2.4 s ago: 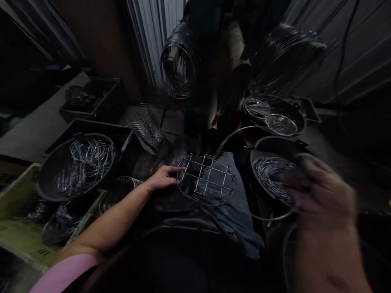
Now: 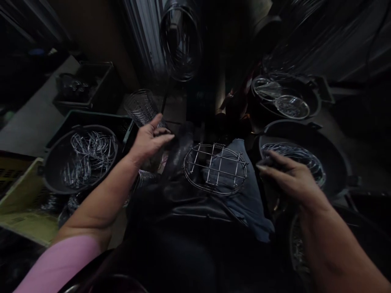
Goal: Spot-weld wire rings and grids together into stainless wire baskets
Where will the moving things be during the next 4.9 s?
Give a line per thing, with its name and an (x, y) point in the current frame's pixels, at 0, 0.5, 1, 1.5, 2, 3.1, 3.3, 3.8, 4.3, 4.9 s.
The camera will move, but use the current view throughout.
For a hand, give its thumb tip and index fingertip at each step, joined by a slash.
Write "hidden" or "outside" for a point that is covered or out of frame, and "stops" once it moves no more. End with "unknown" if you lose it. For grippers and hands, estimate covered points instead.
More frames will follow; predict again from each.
oval wire ring: (292, 166) (211, 160) (216, 165) (213, 171) hidden hidden hidden hidden hidden hidden
oval wire ring: hidden hidden hidden hidden hidden (188, 46) (179, 40) (197, 98) (218, 166) (217, 166)
left hand: (175, 138)/(162, 115) (188, 146)/(179, 108) (193, 156)/(195, 131) (191, 157)/(193, 137) (187, 58)/(186, 18) (185, 3)/outside (170, 16)/(177, 3) (156, 85)/(165, 67) (191, 145)/(193, 137) (196, 152)/(195, 136)
right hand: (257, 168)/(261, 154) (235, 157)/(239, 144) (246, 165)/(243, 158) (243, 166)/(238, 157) (242, 164)/(237, 156) (270, 162)/(266, 158) (261, 163)/(258, 160) (252, 155)/(268, 129) unknown

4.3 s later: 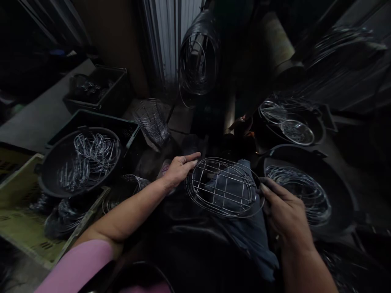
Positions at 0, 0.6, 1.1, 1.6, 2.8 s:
left hand: (198, 162)/(201, 153) (202, 170)/(202, 153) (197, 197)/(203, 156) (196, 197)/(201, 158) (215, 185)/(213, 166)

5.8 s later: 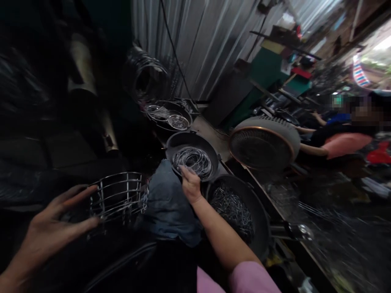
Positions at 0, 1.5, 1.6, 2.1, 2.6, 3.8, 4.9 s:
oval wire grid basket: (118, 201) (110, 171) (110, 167) (107, 162) (109, 157) (98, 176) (115, 158)
left hand: (98, 212)/(92, 190) (103, 190)/(97, 164) (104, 185)/(97, 160) (104, 177)/(94, 152) (102, 166)/(94, 144) (93, 195)/(71, 165) (109, 172)/(89, 148)
right hand: (182, 173)/(177, 169) (120, 179)/(111, 182) (119, 174)/(110, 178) (116, 167)/(107, 170) (112, 157)/(105, 159) (89, 205)/(87, 211) (119, 165)/(112, 165)

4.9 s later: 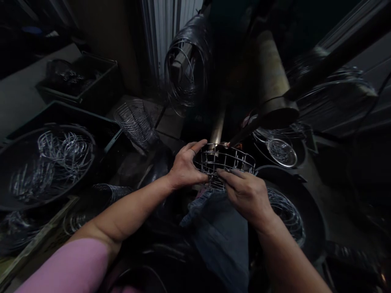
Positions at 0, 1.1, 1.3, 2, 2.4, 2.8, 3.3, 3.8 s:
oval wire grid basket: (224, 165) (225, 149) (222, 149) (207, 180) (216, 172) (218, 160) (217, 155) (217, 147)
left hand: (211, 173)/(207, 141) (213, 153)/(206, 122) (210, 163)/(196, 129) (199, 193)/(202, 156) (204, 183)/(208, 148) (208, 168)/(211, 135) (210, 160)/(211, 128) (212, 157)/(204, 119)
right hand: (226, 176)/(216, 169) (233, 176)/(229, 166) (221, 196)/(217, 178) (208, 196)/(201, 188) (223, 187)/(213, 180) (226, 167)/(218, 163) (224, 156)/(218, 154) (227, 178)/(224, 172)

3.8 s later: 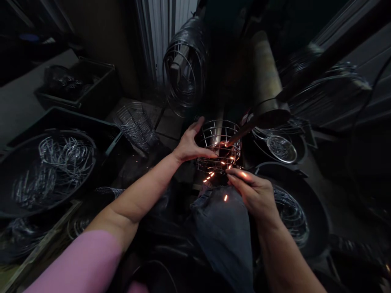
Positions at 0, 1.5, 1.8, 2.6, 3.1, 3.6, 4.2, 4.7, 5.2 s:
oval wire grid basket: (218, 146) (208, 153) (210, 155) (206, 181) (216, 169) (217, 159) (215, 152) (215, 146) (215, 162)
bunch of short wire pins: hidden (231, 224) (225, 233) hidden hidden hidden hidden hidden (238, 226)
left hand: (213, 156)/(203, 119) (198, 168)/(191, 135) (196, 171)/(196, 132) (199, 194)/(208, 169) (205, 183)/(215, 159) (212, 167)/(219, 141) (212, 157)/(219, 134) (215, 149)/(215, 124) unknown
right hand: (230, 176)/(226, 170) (226, 251)/(217, 236) (222, 257)/(213, 237) (215, 200)/(205, 188) (224, 187)/(213, 182) (229, 167)/(219, 164) (228, 155)/(221, 152) (225, 189)/(219, 177) (231, 243)/(228, 235)

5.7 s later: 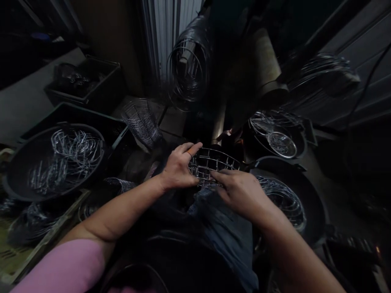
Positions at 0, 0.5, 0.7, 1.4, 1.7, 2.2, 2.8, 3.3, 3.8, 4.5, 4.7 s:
oval wire grid basket: (216, 168) (222, 158) (224, 158) (228, 147) (228, 147) (227, 140) (225, 137) (210, 164) (218, 165) (222, 152) (223, 149)
left hand: (202, 177)/(203, 144) (208, 168)/(212, 139) (209, 169)/(216, 154) (215, 156)/(222, 136) (215, 156)/(222, 135) (216, 148)/(222, 126) (211, 154)/(198, 120) (201, 178)/(203, 143) (208, 177)/(211, 144) (213, 162)/(215, 130) (214, 156)/(215, 125)
right hand: (215, 182)/(207, 175) (225, 172)/(215, 168) (225, 171)/(214, 168) (232, 153)/(222, 152) (233, 151)/(223, 150) (237, 142)/(230, 135) (230, 189)/(226, 175) (210, 188)/(206, 189) (221, 181)/(213, 173) (228, 160)/(219, 158) (229, 154)/(221, 152)

